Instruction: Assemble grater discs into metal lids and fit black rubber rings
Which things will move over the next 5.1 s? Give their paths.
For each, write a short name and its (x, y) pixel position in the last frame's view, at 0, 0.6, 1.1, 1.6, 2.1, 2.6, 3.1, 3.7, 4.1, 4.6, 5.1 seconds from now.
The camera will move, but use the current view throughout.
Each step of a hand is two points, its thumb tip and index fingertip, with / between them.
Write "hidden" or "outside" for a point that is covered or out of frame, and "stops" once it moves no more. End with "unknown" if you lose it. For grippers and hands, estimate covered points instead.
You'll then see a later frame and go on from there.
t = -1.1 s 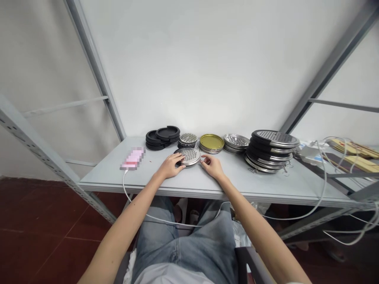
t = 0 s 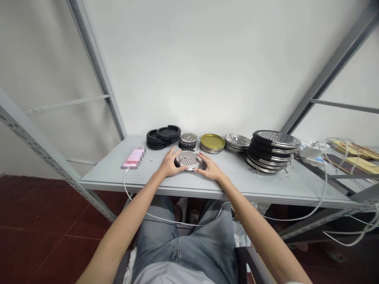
metal grater lid with black rubber rim: (189, 160) (188, 162) (190, 163) (190, 162) (190, 162) (191, 161) (191, 160) (189, 159) (189, 158) (195, 150) (292, 113)
left hand: (186, 168)/(182, 151) (186, 174)/(182, 150) (187, 175)/(184, 152) (187, 173)/(184, 151) (187, 174)/(183, 151) (188, 174)/(184, 152) (188, 171)/(183, 151) (188, 168)/(182, 153) (188, 168)/(181, 152) (174, 153)/(176, 149) (175, 154)/(179, 156)
right hand: (194, 170)/(196, 154) (197, 164)/(199, 154) (194, 174)/(197, 152) (194, 172)/(197, 153) (193, 172)/(197, 153) (194, 170)/(197, 153) (195, 168)/(198, 154) (193, 170)/(194, 157) (187, 166)/(184, 161) (205, 155)/(201, 150) (294, 119)/(289, 116)

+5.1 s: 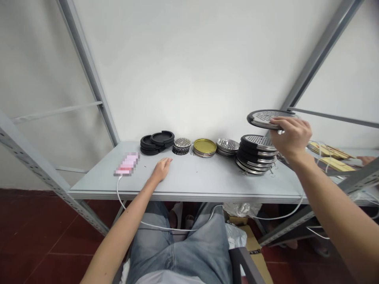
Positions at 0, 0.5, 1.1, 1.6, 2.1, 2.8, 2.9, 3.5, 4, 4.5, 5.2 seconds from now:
metal grater lid with black rubber rim: (272, 119) (259, 134) (259, 136) (260, 136) (263, 136) stops
left hand: (169, 159)/(173, 161) (169, 159)/(172, 163) (169, 159)/(172, 164) (170, 160)/(172, 165) (171, 163)/(172, 166) (175, 168)/(177, 166) (175, 168)/(177, 166) (182, 163)/(182, 161) stops
right hand: (274, 125)/(269, 122) (265, 139)/(263, 133) (259, 143)/(261, 138) (261, 136)/(262, 133) (202, 161)/(199, 155) (199, 165)/(195, 164) (199, 165)/(195, 164) (198, 165)/(195, 165) (200, 162)/(197, 162) (204, 156)/(205, 148) (206, 156)/(205, 153)

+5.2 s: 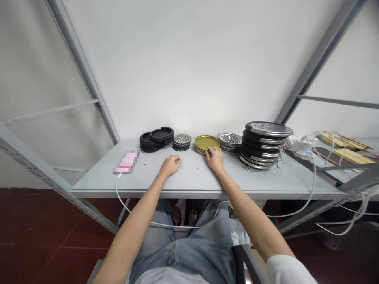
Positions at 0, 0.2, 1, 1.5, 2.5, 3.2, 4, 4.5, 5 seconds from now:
gold metal lid: (207, 142) (207, 142) (207, 142) (206, 142) (206, 140) (205, 140) (193, 149) (186, 163) (187, 164)
left hand: (180, 160)/(182, 160) (180, 160)/(182, 160) (180, 160)/(182, 160) (180, 160)/(182, 160) (180, 159)/(182, 159) (180, 160)/(182, 160) (174, 153)/(177, 152) (175, 155)/(176, 154) (176, 156)/(176, 156)
right hand: (207, 151)/(207, 148) (207, 151)/(205, 150) (208, 149)/(206, 150) (206, 150)/(201, 148) (208, 146)/(204, 145) (207, 146)/(205, 148) (195, 159)/(191, 157) (191, 163)/(190, 161) (207, 153)/(206, 146)

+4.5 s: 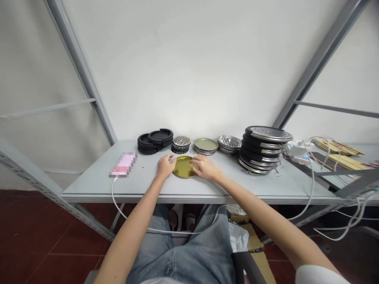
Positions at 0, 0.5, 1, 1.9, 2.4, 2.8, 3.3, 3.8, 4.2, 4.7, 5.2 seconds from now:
right hand: (190, 167)/(189, 164) (206, 156)/(206, 149) (206, 157)/(207, 150) (205, 162)/(201, 162) (206, 160)/(201, 160) (207, 160)/(202, 160) (207, 160)/(202, 159) (207, 160)/(203, 155) (206, 159)/(203, 156) (203, 162)/(200, 158) (197, 165)/(196, 160)

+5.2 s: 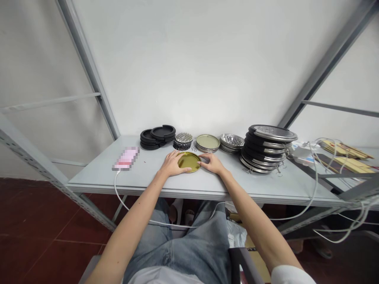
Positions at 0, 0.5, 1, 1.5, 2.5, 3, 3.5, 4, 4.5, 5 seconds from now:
perforated silver grater disc: (183, 137) (183, 137) (183, 137) (183, 137) (184, 137) (184, 137) (184, 136) (188, 141) (187, 153) (189, 159)
left hand: (190, 169)/(186, 154) (189, 166)/(186, 157) (178, 144)/(179, 143) (181, 142)/(183, 143) (182, 142)/(183, 139) (183, 142)/(184, 143) (184, 140)/(185, 141) (188, 147)/(189, 148) (187, 161)/(188, 162) (187, 164)/(189, 166)
right hand: (197, 162)/(197, 157) (204, 155)/(203, 159) (210, 149)/(206, 158) (208, 151)/(205, 159) (209, 151)/(206, 159) (209, 151)/(207, 159) (209, 151)/(206, 159) (209, 151)/(207, 154) (208, 152)/(206, 154) (199, 154)/(198, 151)

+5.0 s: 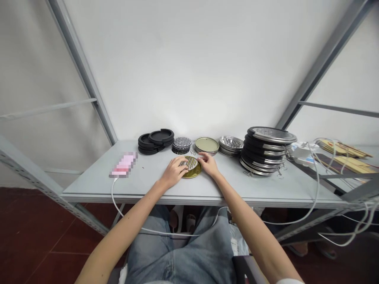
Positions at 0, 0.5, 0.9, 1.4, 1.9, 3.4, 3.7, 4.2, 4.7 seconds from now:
perforated silver grater disc: (188, 163) (188, 162) (189, 162) (191, 163) (195, 158) (194, 157) (192, 158) (190, 163) (189, 164)
left hand: (187, 169)/(188, 171) (188, 170)/(189, 171) (189, 172)/(189, 172) (171, 158)/(171, 160) (176, 162)/(174, 158) (183, 170)/(181, 157) (178, 167)/(180, 157) (178, 168)/(181, 158) (178, 168)/(181, 161)
right hand: (198, 158)/(197, 154) (197, 160)/(198, 155) (198, 161)/(200, 153) (202, 159)/(203, 155) (206, 157)/(208, 154) (204, 157)/(207, 154) (203, 157)/(205, 155) (199, 161)/(200, 157) (200, 162)/(198, 159)

